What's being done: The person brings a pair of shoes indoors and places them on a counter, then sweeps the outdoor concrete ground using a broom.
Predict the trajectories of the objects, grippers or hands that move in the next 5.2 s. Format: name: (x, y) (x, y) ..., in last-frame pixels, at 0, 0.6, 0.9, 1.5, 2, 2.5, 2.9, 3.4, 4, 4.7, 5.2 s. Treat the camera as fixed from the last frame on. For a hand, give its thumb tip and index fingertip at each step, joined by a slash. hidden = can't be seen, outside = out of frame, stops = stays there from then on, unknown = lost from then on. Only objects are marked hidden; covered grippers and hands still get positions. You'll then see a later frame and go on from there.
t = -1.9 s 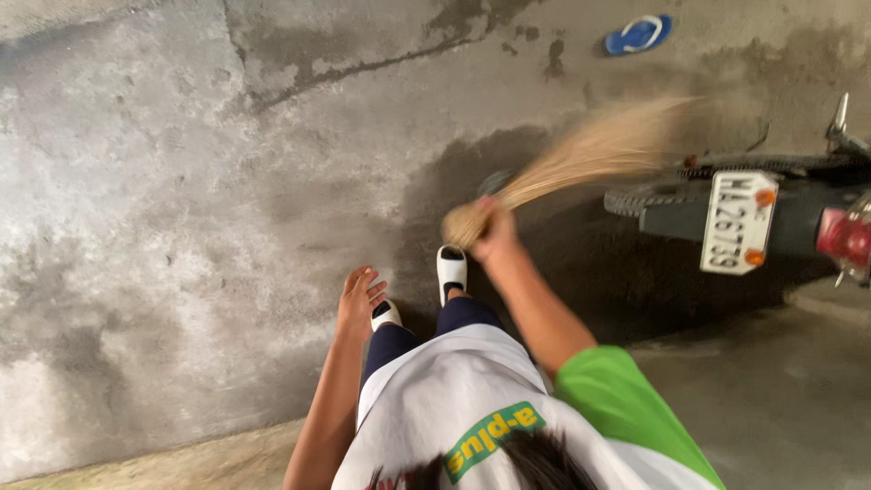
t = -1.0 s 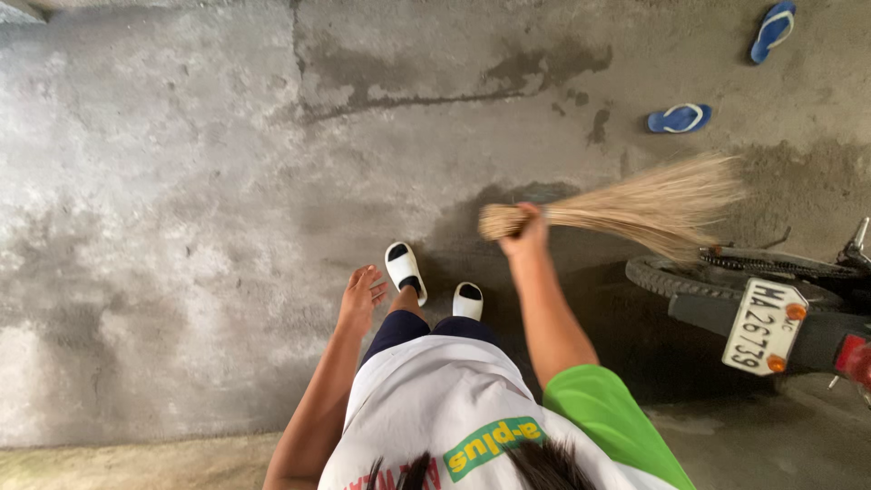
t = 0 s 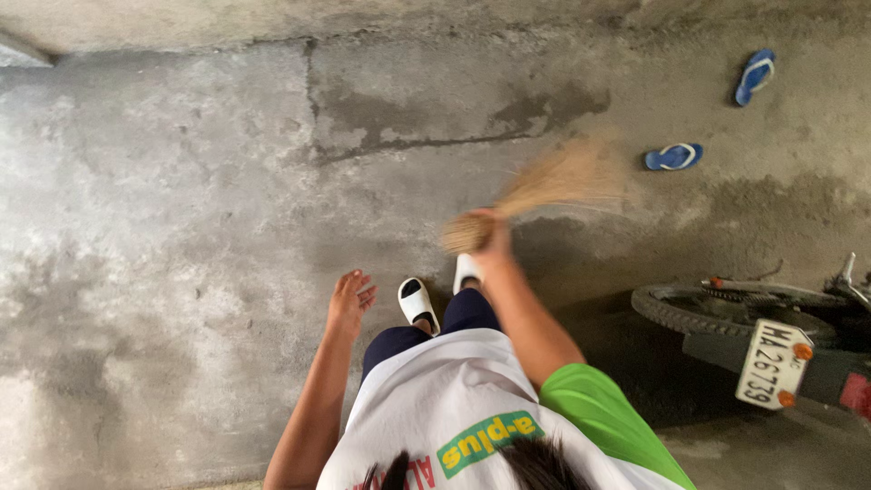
stick broom: (531, 193) (482, 133) (615, 123) (419, 73) (358, 53) (488, 33) (465, 60) (639, 43) (712, 59) (743, 112) (664, 110)
left hand: (357, 275)/(358, 271) (385, 213)/(387, 215) (410, 184)/(411, 187) (356, 165)/(360, 170) (312, 103)/(337, 113) (326, 126)/(339, 135) (402, 88)/(408, 102) (479, 89)/(479, 101) (562, 64)/(553, 75) (606, 55)/(600, 67) (621, 40)/(611, 56)
right hand: (492, 217)/(479, 219) (525, 180)/(516, 181) (571, 140)/(562, 141) (454, 114)/(442, 116) (347, 103)/(335, 106) (495, 75)/(491, 76) (461, 121)/(453, 126) (604, 83)/(599, 83) (680, 91)/(671, 98) (709, 131)/(697, 133) (673, 170)/(664, 166)

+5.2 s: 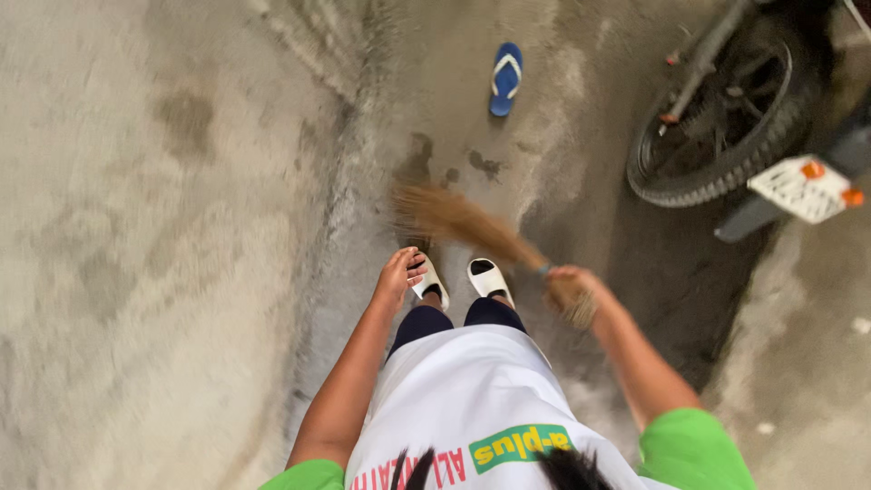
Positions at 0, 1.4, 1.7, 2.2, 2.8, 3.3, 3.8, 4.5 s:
stick broom: (493, 238) outside outside outside outside outside outside outside
left hand: (408, 252)/(416, 251) (517, 29)/(524, 35) (507, 18)/(514, 26) outside outside outside outside (478, 16)/(478, 23)
right hand: (559, 270)/(550, 272) (686, 46)/(665, 61) (682, 35)/(667, 47) outside outside outside outside outside

